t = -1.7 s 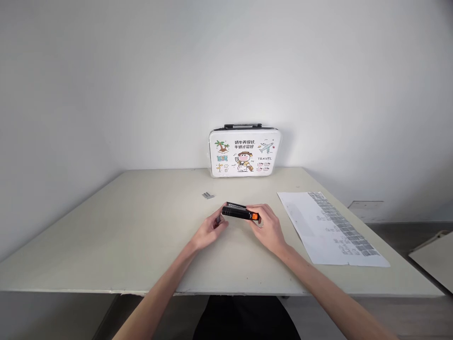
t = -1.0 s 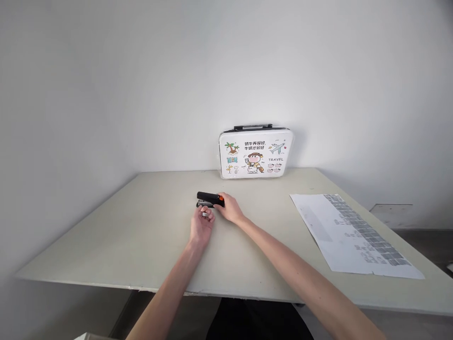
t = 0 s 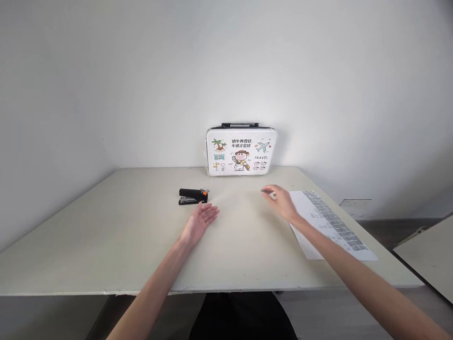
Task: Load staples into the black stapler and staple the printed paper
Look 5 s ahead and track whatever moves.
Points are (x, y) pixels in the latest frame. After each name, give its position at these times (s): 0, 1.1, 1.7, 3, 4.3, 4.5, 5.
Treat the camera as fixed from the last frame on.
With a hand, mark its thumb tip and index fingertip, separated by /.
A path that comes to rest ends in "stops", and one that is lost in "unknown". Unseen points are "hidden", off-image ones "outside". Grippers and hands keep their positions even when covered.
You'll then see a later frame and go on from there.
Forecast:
printed paper: (326, 223) (326, 223) (326, 223) (326, 223) (326, 223) (326, 223) (295, 231)
strip of staples: (270, 193) hidden (337, 211) stops
left hand: (203, 201)/(211, 205) (211, 204)/(215, 208) (217, 210)/(219, 215) (219, 234)/(213, 233) stops

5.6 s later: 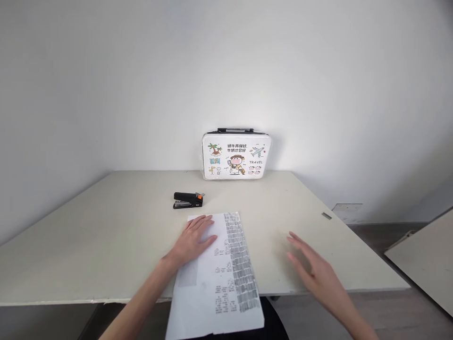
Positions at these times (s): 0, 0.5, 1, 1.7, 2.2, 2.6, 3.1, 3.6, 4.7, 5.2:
black stapler with orange button: (188, 200) (188, 200) (188, 200) (188, 200) (188, 200) (188, 200) (190, 200) (233, 212) (280, 250) (278, 251)
printed paper: (214, 269) (180, 266) (183, 266) (178, 264) (177, 264) (177, 264) (182, 259) stops
left hand: (214, 236)/(214, 224) (166, 214)/(165, 212) (171, 218)/(169, 222) (173, 219)/(170, 223) (173, 219)/(171, 223) (173, 218)/(170, 222) (193, 199)/(190, 196) (234, 214)/(231, 208) (268, 260)/(262, 253) (251, 256)/(247, 253)
right hand: (291, 257)/(286, 239) (300, 243)/(296, 241) (303, 244)/(300, 245) (304, 244)/(301, 244) (304, 244)/(300, 245) (303, 244)/(299, 245) (303, 243)/(299, 245) (303, 243)/(299, 244) (300, 242)/(294, 249) (289, 255)/(286, 245)

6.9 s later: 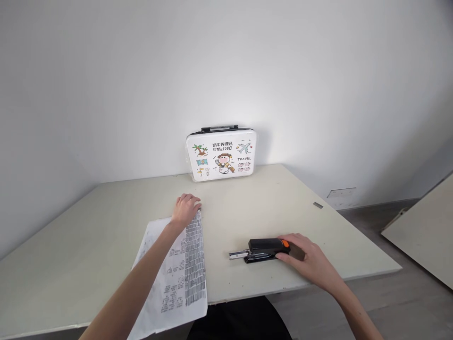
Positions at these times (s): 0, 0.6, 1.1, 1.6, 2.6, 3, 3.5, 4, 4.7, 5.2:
strip of staples: hidden (201, 209) (202, 201) (219, 218) (233, 253) stops
left hand: (198, 204)/(201, 204) (199, 208)/(200, 208) (202, 201)/(203, 202) (216, 218)/(220, 219) (230, 256)/(235, 252) (231, 256)/(236, 254) (230, 254)/(235, 254) (232, 256)/(236, 258) stops

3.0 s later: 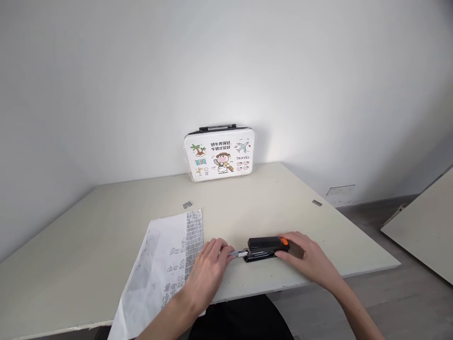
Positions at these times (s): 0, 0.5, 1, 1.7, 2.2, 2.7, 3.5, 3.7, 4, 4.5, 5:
left hand: (230, 255)/(235, 254) (229, 253)/(234, 254) (231, 256)/(235, 257) (230, 256)/(234, 257) (229, 256)/(235, 258) (230, 256)/(234, 257) (232, 256)/(234, 256) (233, 255)/(234, 255) (234, 254)/(234, 255) (235, 259)/(237, 260) (255, 263)/(248, 253)

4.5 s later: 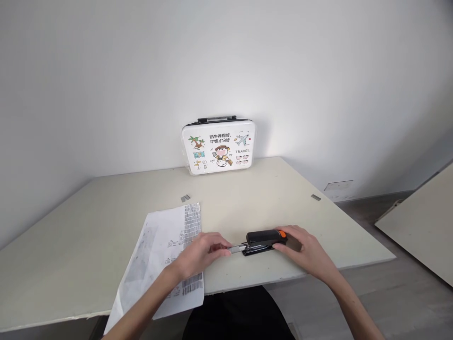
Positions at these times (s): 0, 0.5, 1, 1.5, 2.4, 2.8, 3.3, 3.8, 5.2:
printed paper: (165, 260) (165, 260) (165, 260) (189, 255) (217, 234) stops
left hand: (231, 252)/(233, 253) (252, 255)/(245, 246) (206, 294)/(209, 251) (219, 286)/(224, 254) (261, 262)/(254, 233) (257, 267)/(251, 229) unknown
right hand: (276, 243)/(273, 233) (277, 245)/(275, 237) (275, 246)/(274, 239) (277, 247)/(273, 239) (253, 219)/(251, 229) (238, 223)/(237, 233) (237, 227)/(237, 237) (237, 230)/(235, 233) (240, 231)/(237, 223)

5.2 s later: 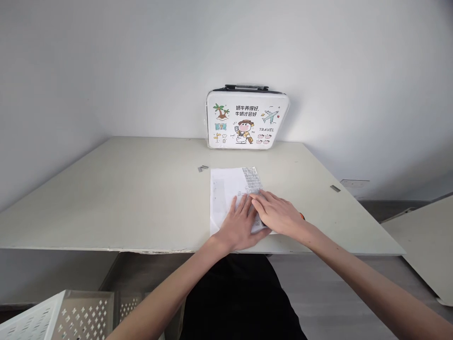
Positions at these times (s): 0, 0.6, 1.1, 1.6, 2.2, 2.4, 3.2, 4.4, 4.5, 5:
black stapler with orange button: (281, 217) (281, 216) (293, 220) (296, 213) (310, 203) (302, 195) (248, 209) (239, 221) (241, 221) (254, 215)
printed paper: (240, 200) (238, 200) (239, 201) (240, 202) (293, 192) (307, 188) stops
left hand: (273, 232)/(267, 200) (268, 232)/(258, 199) (226, 231)/(227, 203) (211, 230)/(212, 205) (284, 218)/(272, 197) (288, 206)/(278, 188) (213, 207)/(213, 200) (208, 207)/(219, 203) (208, 206)/(218, 204) (220, 215)/(220, 199)
right hand: (256, 203)/(251, 196) (264, 199)/(256, 203) (295, 223)/(296, 218) (297, 218)/(299, 214) (311, 208)/(313, 204) (303, 203)/(305, 198) (268, 202)/(257, 200) (247, 230)/(235, 230) (249, 229)/(237, 230) (262, 221)/(258, 213)

